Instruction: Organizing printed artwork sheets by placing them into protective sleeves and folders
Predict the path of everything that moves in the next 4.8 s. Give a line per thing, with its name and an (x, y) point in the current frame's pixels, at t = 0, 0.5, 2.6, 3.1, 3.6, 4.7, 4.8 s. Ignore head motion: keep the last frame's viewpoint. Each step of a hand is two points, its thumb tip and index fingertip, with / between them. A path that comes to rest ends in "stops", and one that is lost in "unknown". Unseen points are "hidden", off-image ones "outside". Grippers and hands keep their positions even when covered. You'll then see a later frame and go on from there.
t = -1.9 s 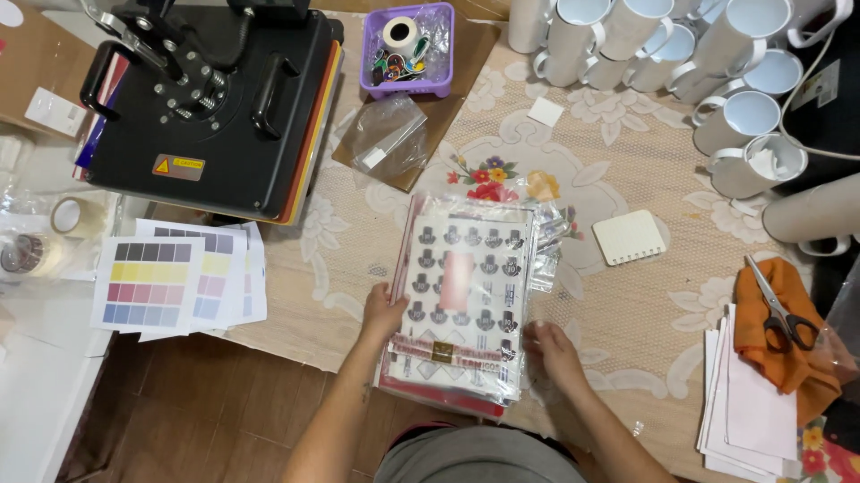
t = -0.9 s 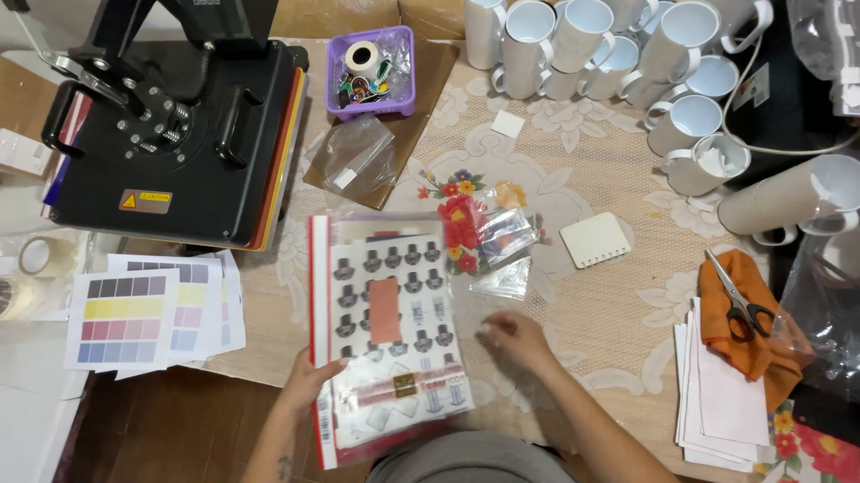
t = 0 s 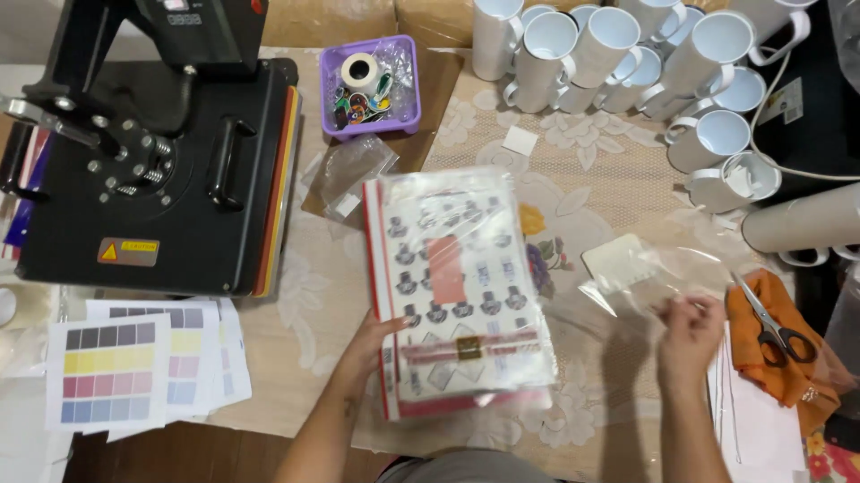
red folder filled with sleeved artwork: (457, 295) (520, 210) hidden hidden hidden (453, 322) (453, 322)
small clear plastic bag: (652, 282) (674, 291) hidden hidden hidden hidden hidden
blue Art-Jet paper package: (21, 217) hidden (58, 185) outside outside (549, 341) (600, 322)
empty red folder: (34, 161) hidden (31, 149) outside outside (391, 363) (379, 359)
left hand: (410, 323)/(407, 300) (479, 242)/(474, 226) (47, 226)/(14, 230) outside outside (332, 406)/(336, 392) (321, 401)/(325, 388)
right hand: (674, 296)/(682, 297) (707, 323)/(722, 318) unknown

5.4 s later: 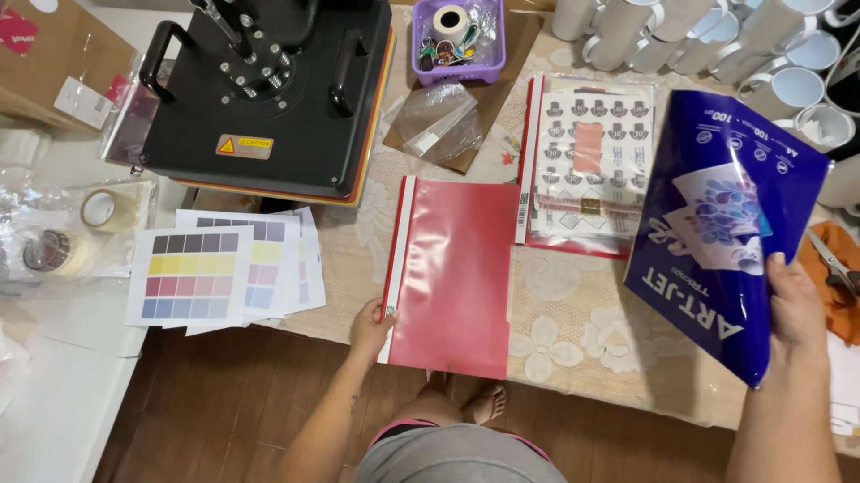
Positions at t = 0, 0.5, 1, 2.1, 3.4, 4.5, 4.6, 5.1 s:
blue Art-Jet paper package: (723, 228) (555, 221) (536, 182) (572, 261) (592, 236) (563, 254) (569, 252) (580, 249)
left hand: (396, 312)/(387, 298) (475, 273)/(456, 236) (423, 234)/(420, 225) (509, 255)/(501, 223) (509, 218)/(506, 225) (523, 203)/(528, 209) (519, 201)/(524, 204) (590, 198)/(587, 191)
right hand: (769, 255)/(758, 250) (622, 226)/(619, 229) (612, 218)/(626, 203) (634, 271)/(641, 263) (506, 292)/(508, 242) (600, 220)/(608, 145) (592, 229)/(600, 158) (573, 213)/(584, 207)

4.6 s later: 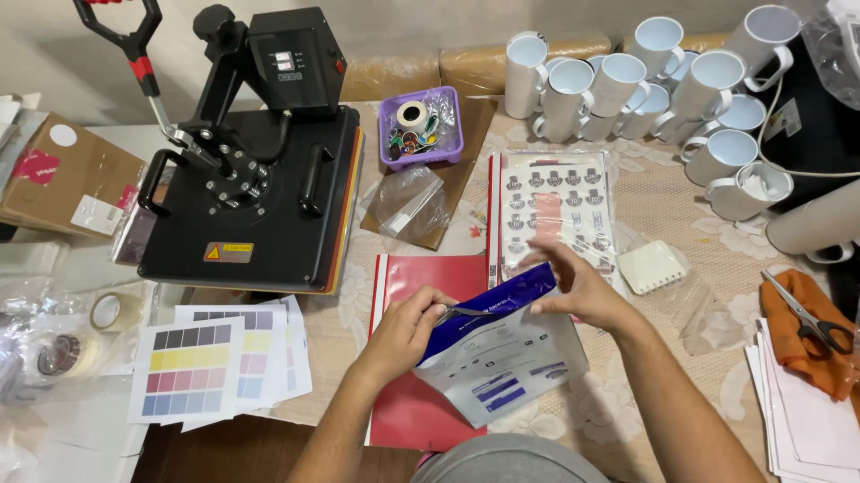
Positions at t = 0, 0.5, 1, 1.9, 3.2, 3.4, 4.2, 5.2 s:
blue Art-Jet paper package: (503, 343) (506, 345) (506, 347) (489, 332) (527, 327) (516, 314) (497, 282) (415, 337)
dark purple printed sheets: hidden hidden hidden (502, 333) (512, 386) (507, 402) (637, 288) (587, 249)
left hand: (445, 304)/(452, 304) (507, 297)/(505, 291) (506, 280)/(498, 274) (494, 333)/(492, 292) (505, 324)/(513, 318) (530, 346)/(537, 331) (383, 286)/(394, 290) (391, 313)/(408, 300)
right hand: (528, 315)/(530, 245) (500, 309)/(509, 301) (523, 327)/(528, 319) (537, 347)/(533, 341) (539, 374)/(549, 381) (560, 365)/(534, 360) (602, 296)/(601, 301) (683, 290)/(677, 276)

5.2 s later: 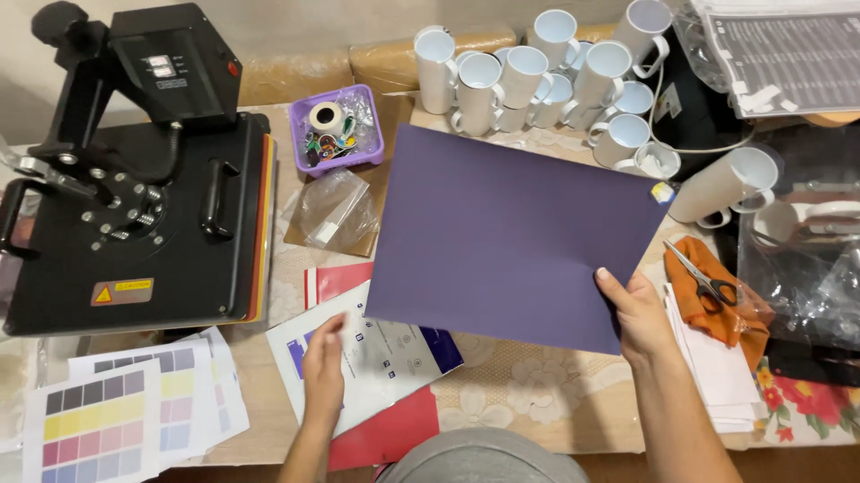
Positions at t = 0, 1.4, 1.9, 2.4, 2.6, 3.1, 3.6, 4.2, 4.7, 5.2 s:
blue Art-Jet paper package: (365, 356) (365, 356) (365, 356) (365, 356) (365, 356) (365, 356) (365, 356) (364, 350) (375, 355) (354, 332)
dark purple printed sheets: (513, 241) (461, 296) (467, 301) (471, 301) (470, 301) (454, 305) (464, 313) (510, 332) (566, 274) (545, 270)
left hand: (324, 332)/(342, 315) (405, 307)/(414, 284) (452, 322)/(431, 295) (442, 318)/(422, 289) (445, 316)/(417, 289) (388, 316)/(394, 298) (406, 317)/(393, 311) (390, 318)/(378, 293) (347, 317)/(343, 311) (301, 345)/(301, 325)
right hand: (600, 272)/(595, 258) (466, 286)/(496, 254) (445, 294)/(434, 290) (439, 303)/(437, 287) (438, 306)/(437, 290) (492, 298)/(487, 290) (433, 331)/(428, 318) (561, 323)/(556, 312) (600, 276)/(617, 270) (427, 294)/(418, 284)

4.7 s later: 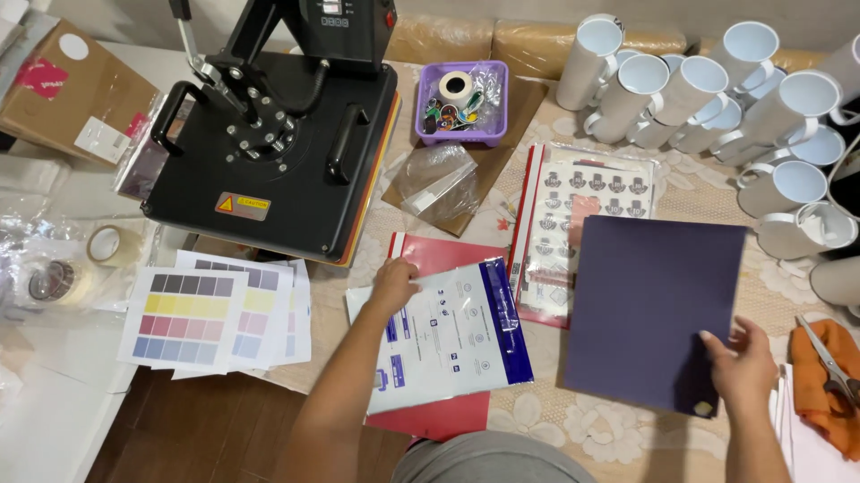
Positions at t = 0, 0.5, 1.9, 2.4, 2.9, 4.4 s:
red folder filled with sleeved artwork: (580, 212) (580, 212) (580, 212) (580, 212) (580, 212) (571, 308)
blue Art-Jet paper package: (439, 335) (445, 316) outside outside hidden hidden
dark purple printed sheets: (654, 315) (631, 305) (631, 305) (631, 305) (631, 305) (833, 357)
left hand: (419, 290)/(417, 284) (389, 307)/(393, 288) outside outside unknown
right hand: (704, 332)/(726, 332) (517, 294)/(509, 282) unknown

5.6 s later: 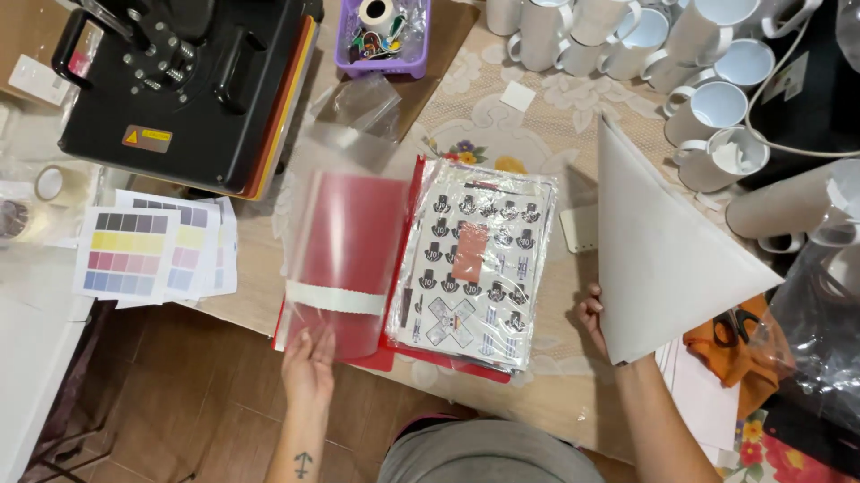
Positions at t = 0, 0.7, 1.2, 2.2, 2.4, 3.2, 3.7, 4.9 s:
red folder filled with sleeved artwork: (450, 268) (454, 274) (450, 274) (418, 273) (407, 274) stops
dark purple printed sheets: (665, 248) (624, 248) (615, 240) (626, 242) (509, 241) (538, 159) (611, 202) (610, 97)
left hand: (307, 335)/(306, 328) (540, 282)/(526, 236) (518, 281)/(529, 232) (349, 252)/(340, 238) (384, 231)/(411, 236) (484, 230)/(487, 233) (523, 244)/(510, 211) (492, 219)/(495, 213)
right hand: (622, 281)/(608, 277) (623, 280)/(609, 275) (618, 290)/(618, 283) (582, 297)/(573, 278) (549, 282)/(551, 266) (550, 270)/(546, 245) (587, 259)/(584, 266) (601, 172)/(598, 171)

